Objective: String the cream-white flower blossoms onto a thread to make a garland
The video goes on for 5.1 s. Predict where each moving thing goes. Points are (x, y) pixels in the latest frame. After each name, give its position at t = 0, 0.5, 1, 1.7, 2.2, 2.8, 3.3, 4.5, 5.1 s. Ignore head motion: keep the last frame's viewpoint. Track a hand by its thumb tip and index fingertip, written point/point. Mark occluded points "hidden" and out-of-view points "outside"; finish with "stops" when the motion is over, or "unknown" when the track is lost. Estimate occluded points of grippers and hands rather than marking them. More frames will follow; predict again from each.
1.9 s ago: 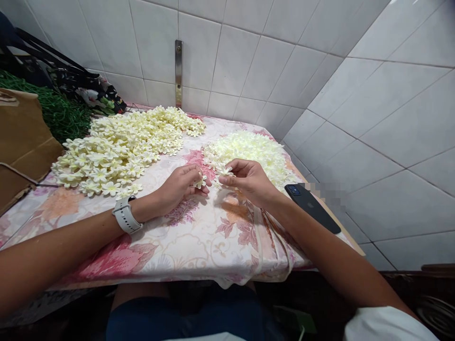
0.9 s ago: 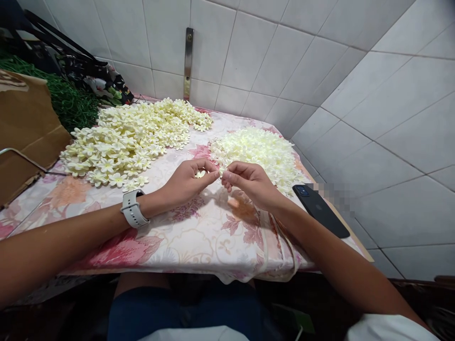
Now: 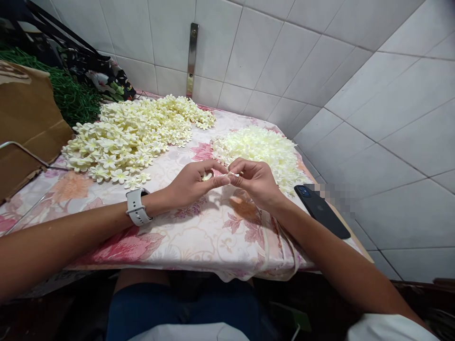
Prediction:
small stack of cream-white blossoms: (207, 176) (204, 173) (205, 177) (206, 175) (209, 169) (218, 175) (222, 167) (225, 201) (223, 199)
left hand: (232, 180)/(228, 178) (229, 174)/(211, 185) (235, 181)/(221, 193) (233, 180)/(229, 182) (221, 166)/(223, 157) (232, 177)/(223, 174) (233, 174)/(226, 165) (229, 167)/(224, 173) (208, 158)/(207, 164)
right hand: (226, 180)/(232, 179) (239, 156)/(244, 171) (248, 153)/(238, 155) (230, 185)/(238, 184) (245, 153)/(248, 153) (218, 180)/(219, 176) (230, 173)/(229, 174) (222, 174)/(228, 176) (220, 216)/(218, 200)

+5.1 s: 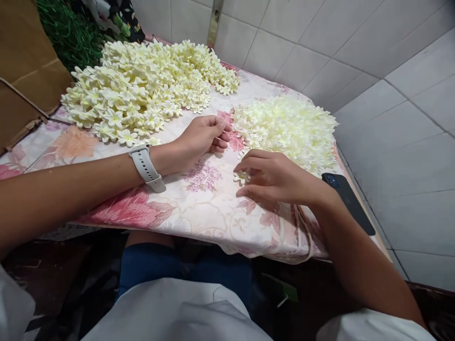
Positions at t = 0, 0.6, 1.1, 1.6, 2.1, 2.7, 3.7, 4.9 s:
small stack of cream-white blossoms: (242, 176) (245, 155) (248, 135) (254, 135) (262, 143) (257, 127) (260, 150) (255, 151)
left hand: (230, 125)/(228, 133) (260, 145)/(242, 154) (256, 131)/(237, 140) (259, 131)/(238, 138) (261, 142)/(248, 145) (260, 127)/(241, 133) (266, 144)/(246, 149) (261, 144)/(244, 149)
right hand: (236, 194)/(235, 176) (246, 149)/(247, 163) (251, 147)/(248, 142) (277, 124)/(276, 126) (262, 153)/(260, 156) (269, 131)/(273, 123) (274, 143)/(279, 165) (249, 158)/(258, 166)

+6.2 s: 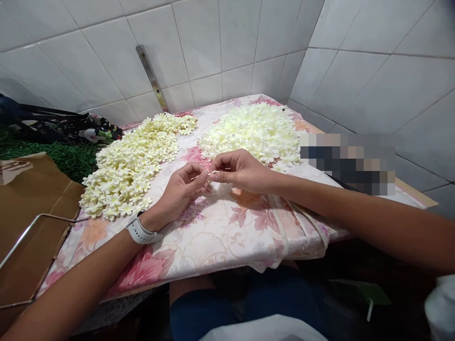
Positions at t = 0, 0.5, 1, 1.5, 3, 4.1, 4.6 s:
left hand: (210, 175)/(206, 176) (209, 172)/(201, 172) (214, 176)/(209, 173) (211, 176)/(207, 181) (212, 177)/(205, 189) (208, 171)/(203, 180) (211, 174)/(204, 185)
right hand: (207, 180)/(213, 179) (206, 171)/(211, 171) (206, 182)/(216, 178) (207, 186)/(216, 181) (214, 156)/(224, 156) (209, 165)/(219, 165) (212, 172)/(215, 174)

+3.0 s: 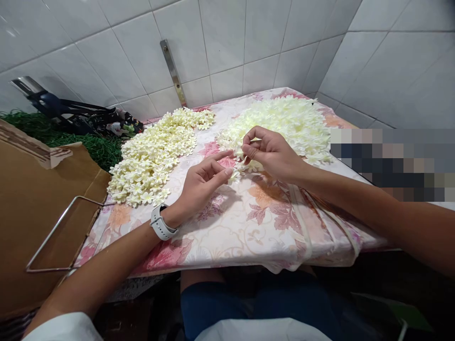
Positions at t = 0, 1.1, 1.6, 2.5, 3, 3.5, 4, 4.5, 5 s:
small stack of cream-white blossoms: (234, 174) (231, 167) (232, 175) (227, 169) (231, 169) (232, 170) (227, 162) (230, 165) (226, 161)
left hand: (234, 171)/(226, 183) (230, 164)/(224, 173) (233, 168)/(224, 178) (226, 164)/(220, 172) (230, 165)/(223, 171) (230, 165)/(225, 170) (228, 162)/(220, 168) (226, 163)/(221, 168) (224, 159)/(216, 165)
right hand: (236, 150)/(246, 150) (231, 159)/(240, 160) (233, 166)/(236, 168) (234, 158)/(243, 157) (224, 173)/(236, 173) (233, 172)/(233, 179) (237, 151)/(246, 157) (230, 168)/(243, 171) (235, 151)/(241, 153)

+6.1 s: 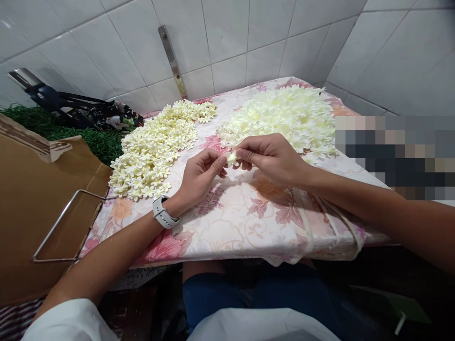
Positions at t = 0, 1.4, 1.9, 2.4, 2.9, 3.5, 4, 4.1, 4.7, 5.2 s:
left hand: (230, 158)/(226, 166) (225, 153)/(221, 161) (231, 160)/(227, 168) (229, 160)/(225, 168) (236, 169)/(230, 166) (233, 164)/(229, 170) (232, 163)/(227, 167) stops
right hand: (231, 155)/(240, 166) (239, 140)/(250, 143) (226, 170)/(241, 174) (227, 168)/(237, 169) (233, 162)/(239, 166) (235, 147)/(245, 147) (233, 149)/(241, 155) (236, 144)/(245, 149) (230, 167)/(247, 170) (229, 167)/(236, 169)

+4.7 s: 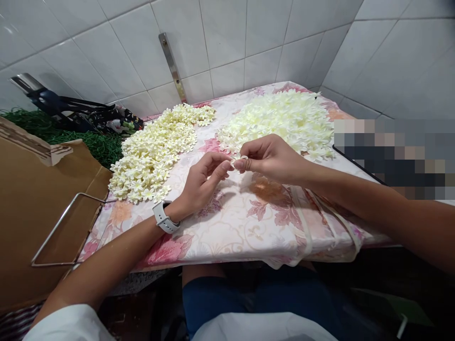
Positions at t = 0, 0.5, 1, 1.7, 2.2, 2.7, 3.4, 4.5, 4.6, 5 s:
small stack of cream-white blossoms: (235, 163) (231, 161) (233, 171) (230, 160) (229, 167) (235, 167) (233, 170) (228, 160) (226, 160) (226, 157)
left hand: (229, 164)/(230, 165) (229, 165)/(225, 169) (237, 174)/(229, 178) (230, 167)/(227, 172) (235, 170)/(227, 171) (239, 172)/(231, 175) (234, 166)/(229, 173) (229, 163)/(224, 164) (227, 161)/(221, 163) (225, 158)/(219, 162)
right hand: (229, 170)/(246, 173) (228, 169)/(235, 171) (229, 170)/(236, 173) (228, 171)/(236, 171) (228, 175)/(235, 172) (228, 167)/(241, 169) (229, 170)/(238, 174) (229, 164)/(233, 162) (228, 168)/(232, 164) (243, 139)/(244, 137)

